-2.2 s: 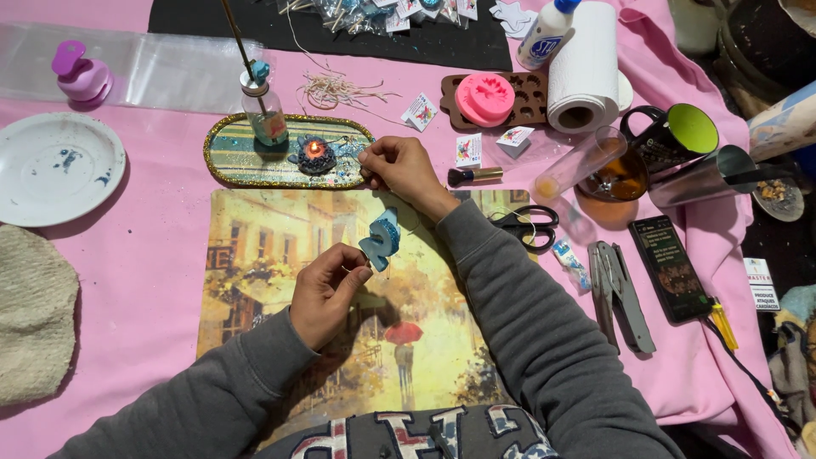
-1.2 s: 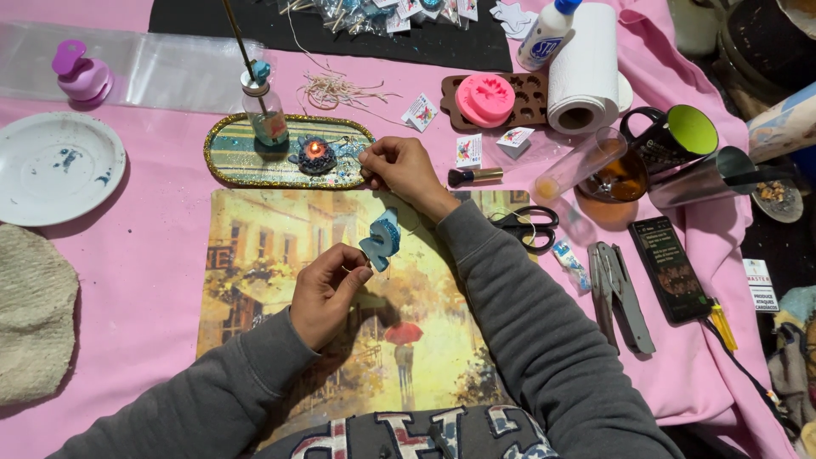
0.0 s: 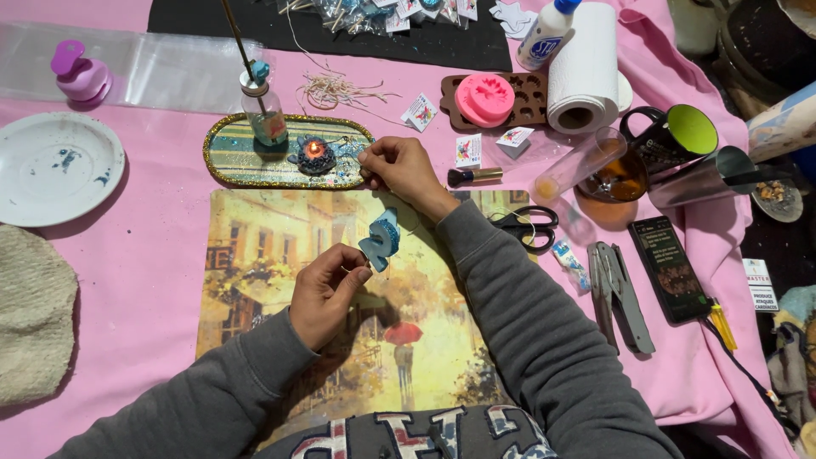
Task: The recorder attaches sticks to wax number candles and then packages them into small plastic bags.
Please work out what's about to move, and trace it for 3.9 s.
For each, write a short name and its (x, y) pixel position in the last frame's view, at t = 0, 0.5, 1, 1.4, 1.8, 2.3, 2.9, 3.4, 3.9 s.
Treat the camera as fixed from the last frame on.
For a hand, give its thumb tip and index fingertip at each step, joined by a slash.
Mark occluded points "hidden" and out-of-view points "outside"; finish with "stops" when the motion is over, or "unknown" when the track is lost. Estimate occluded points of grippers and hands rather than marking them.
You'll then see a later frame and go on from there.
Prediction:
blue glitter number 2 candle: (379, 245) (377, 245) (378, 245) (378, 245) (379, 244) (379, 241) (377, 247) (384, 268) (386, 268)
thin twisted metal wire tool: (340, 156) (339, 155) (339, 155) (339, 155) (339, 155) (347, 151) (449, 225) (457, 271) (445, 275)
left hand: (369, 268)/(367, 272) (369, 267)/(366, 272) (370, 267)/(367, 273) (370, 267)/(367, 273) (369, 267)/(367, 271) (368, 264)/(366, 268) (369, 268)/(368, 270) (385, 277)/(388, 277) (380, 277)/(382, 277)
right hand: (360, 156)/(362, 160) (360, 157)/(362, 160) (359, 157)/(362, 160) (359, 157)/(361, 161) (360, 156)/(362, 160) (369, 146)/(367, 148) (486, 237)/(490, 225) (500, 275)/(500, 281) (491, 276)/(485, 281)

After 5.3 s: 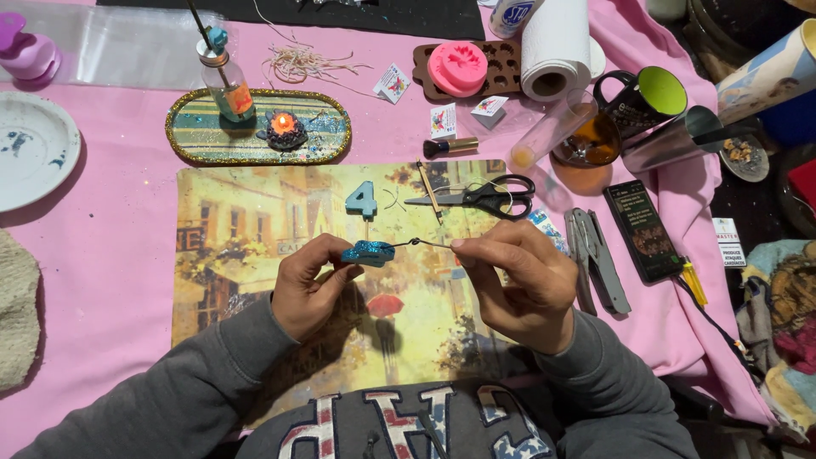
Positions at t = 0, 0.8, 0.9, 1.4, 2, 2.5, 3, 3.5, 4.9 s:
thin twisted metal wire tool: (414, 241) (412, 237) (410, 239) (414, 240) (412, 240) (410, 238) (413, 237) (409, 239) (329, 137)
right hand: (466, 244)/(457, 247) (458, 240)/(449, 241) (458, 241)/(449, 242) (463, 240)/(454, 245) (461, 236)/(449, 240) (458, 234)/(446, 239) (463, 236)/(452, 240) (456, 237)/(444, 242) (349, 126)/(353, 125)

